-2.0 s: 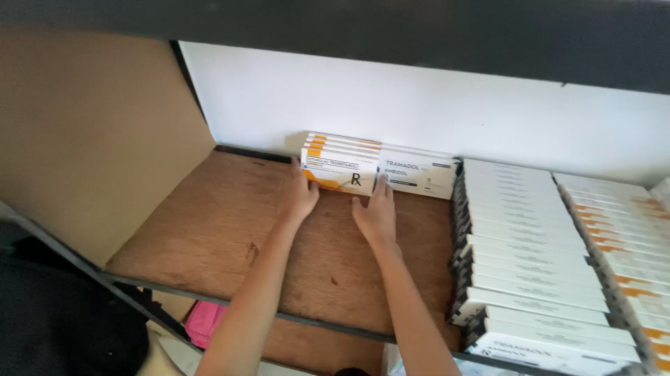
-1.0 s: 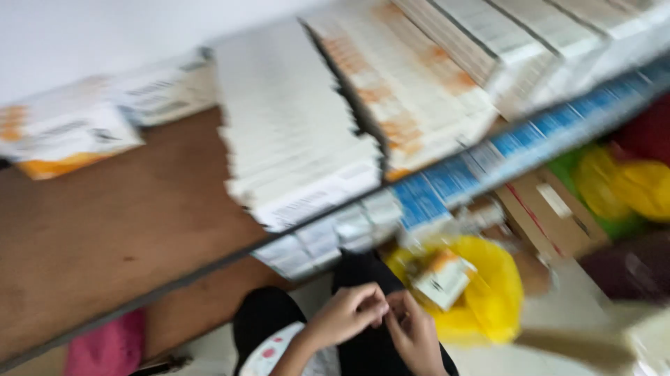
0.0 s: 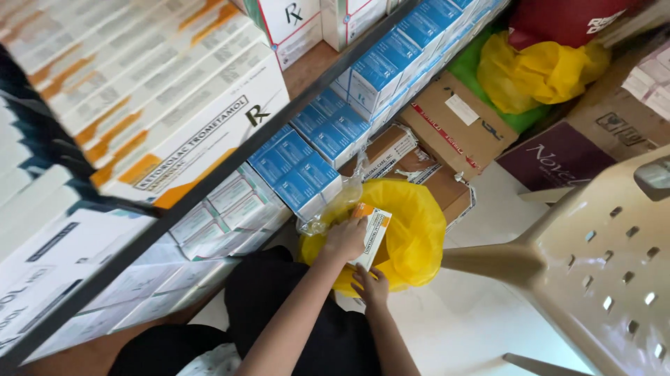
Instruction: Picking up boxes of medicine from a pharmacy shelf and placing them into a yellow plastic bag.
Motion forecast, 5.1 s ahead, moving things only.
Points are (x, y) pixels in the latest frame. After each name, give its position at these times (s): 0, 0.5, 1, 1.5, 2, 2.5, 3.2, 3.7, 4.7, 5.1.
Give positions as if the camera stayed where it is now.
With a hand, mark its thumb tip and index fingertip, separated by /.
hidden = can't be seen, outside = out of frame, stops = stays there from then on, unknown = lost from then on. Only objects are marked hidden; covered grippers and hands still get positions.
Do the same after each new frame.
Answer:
white and orange Ketorolac box: (370, 236) (368, 247) (370, 255) (376, 248) (379, 249) (381, 248) (364, 264) (345, 288) (114, 368) outside
left hand: (359, 238)/(364, 220) (370, 227)/(378, 209) (360, 229)/(364, 216) (353, 225)/(362, 212) (348, 229)/(355, 215) (337, 239)/(343, 217) (279, 296)/(283, 260) outside/(181, 351) outside unknown
right hand: (363, 267)/(367, 266) (369, 276)/(372, 274) (385, 286)/(385, 281) (392, 284)/(394, 276) (400, 291)/(403, 279) (409, 297)/(415, 281) (408, 315)/(411, 290) (404, 334)/(407, 303) (261, 342)/(264, 303) outside/(37, 353)

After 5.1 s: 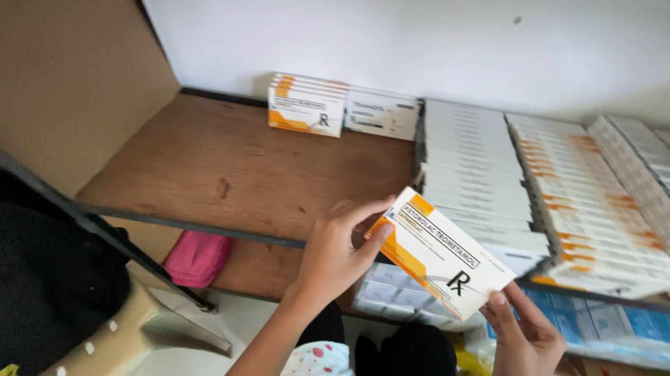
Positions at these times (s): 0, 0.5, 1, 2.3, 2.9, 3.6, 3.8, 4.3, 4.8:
white and orange Ketorolac box: (441, 253) (339, 176) (307, 150) (287, 105) (292, 110) (294, 118) (304, 128) (304, 128) hidden
left hand: (390, 225)/(391, 199) (286, 167)/(279, 145) (263, 143)/(255, 124) (265, 110)/(246, 91) (275, 118)/(252, 95) (277, 115)/(245, 89) (280, 100)/(274, 89) outside outside
right hand: (500, 298)/(506, 281) (390, 193)/(397, 181) (344, 171)/(356, 150) (302, 124)/(328, 100) (304, 130)/(328, 106) (307, 136)/(335, 109) (323, 141)/(330, 115) (409, 364)/(412, 354) outside

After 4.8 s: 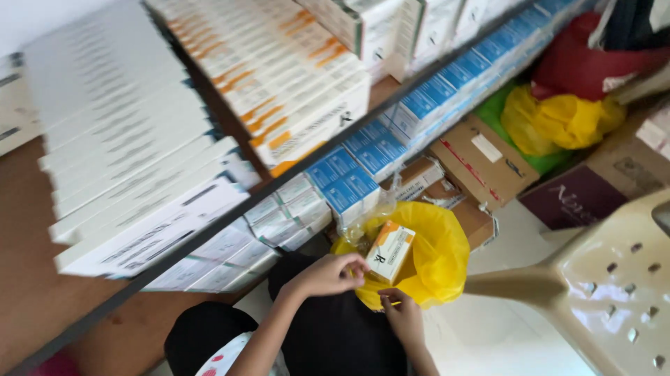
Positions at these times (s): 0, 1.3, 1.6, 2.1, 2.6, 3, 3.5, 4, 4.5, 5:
white and orange Ketorolac box: (389, 251) (389, 241) (389, 243) (397, 243) (404, 238) (409, 229) (419, 225) (428, 214) (427, 212) (357, 206)
left hand: (362, 283)/(366, 270) (395, 218)/(403, 208) (396, 217)/(401, 209) (402, 211)/(407, 206) (402, 202)/(408, 198) (398, 193)/(408, 187) (398, 192)/(408, 182) (400, 184)/(411, 172) (385, 198)/(398, 180) (259, 230)/(264, 202)
right hand: (383, 297)/(381, 292) (394, 253)/(398, 259) (397, 256)/(400, 260) (407, 259)/(413, 264) (417, 256)/(423, 259) (425, 251)/(431, 253) (439, 252)/(447, 251) (458, 249)/(468, 245) (467, 251)/(481, 243) (405, 243)/(422, 226)

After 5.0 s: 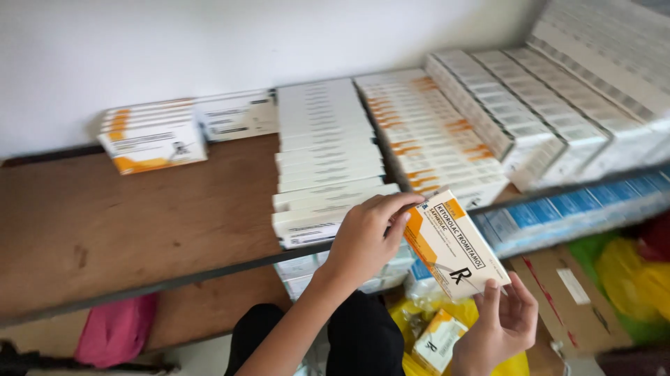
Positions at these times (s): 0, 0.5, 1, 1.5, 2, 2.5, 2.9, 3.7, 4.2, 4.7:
white and orange Ketorolac box: (454, 245) (380, 223) (301, 198) (205, 184) (145, 158) (143, 147) (146, 148) (153, 146) stops
left hand: (406, 214)/(418, 197) (304, 208)/(310, 189) (195, 203)/(195, 179) (88, 200)/(79, 179) (51, 178)/(34, 165) (77, 160)/(52, 142) (87, 163)/(64, 147) (93, 171)/(62, 145) stops
right hand: (494, 282)/(512, 276) (422, 251)/(439, 238) (335, 212)/(351, 194) (213, 192)/(226, 173) (138, 163)/(142, 130) (148, 158)/(153, 119) (149, 153)/(154, 117) (162, 157)/(162, 117) (164, 160)/(166, 119) (162, 159)/(167, 119)

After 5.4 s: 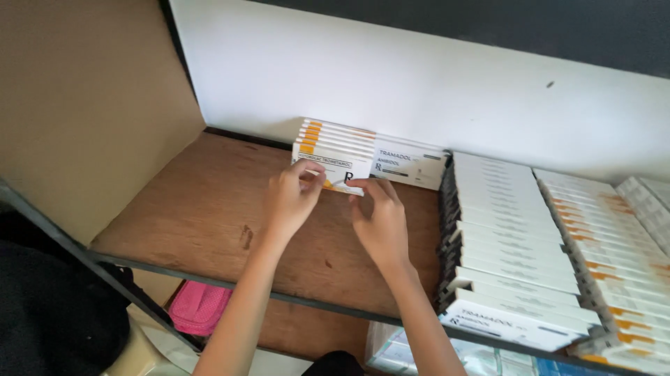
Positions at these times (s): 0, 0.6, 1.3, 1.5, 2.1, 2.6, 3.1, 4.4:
left hand: (323, 174)/(322, 171) (392, 325)/(395, 321) outside outside outside outside outside outside
right hand: (357, 198)/(352, 183) (424, 340)/(420, 318) outside outside outside outside outside outside

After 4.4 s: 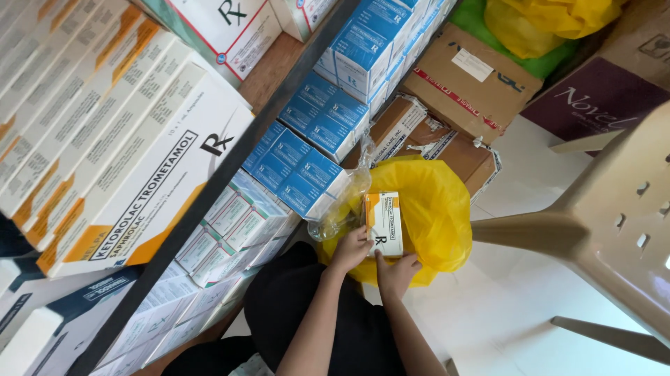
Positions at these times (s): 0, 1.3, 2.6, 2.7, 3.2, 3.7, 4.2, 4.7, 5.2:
left hand: (373, 241)/(372, 225) (367, 254)/(368, 234) (369, 245)/(353, 242) (371, 247)/(364, 252) (378, 256)/(375, 257) (386, 263)/(384, 265) (344, 259)/(345, 258) (348, 259)/(341, 252) (373, 239)/(373, 235)
right hand: (379, 251)/(406, 254) (365, 252)/(402, 232) (366, 250)/(404, 232) (366, 252)/(403, 232) (372, 255)/(406, 227) (377, 248)/(409, 234) (382, 248)/(409, 237) (383, 257)/(417, 235) (373, 269)/(410, 242)

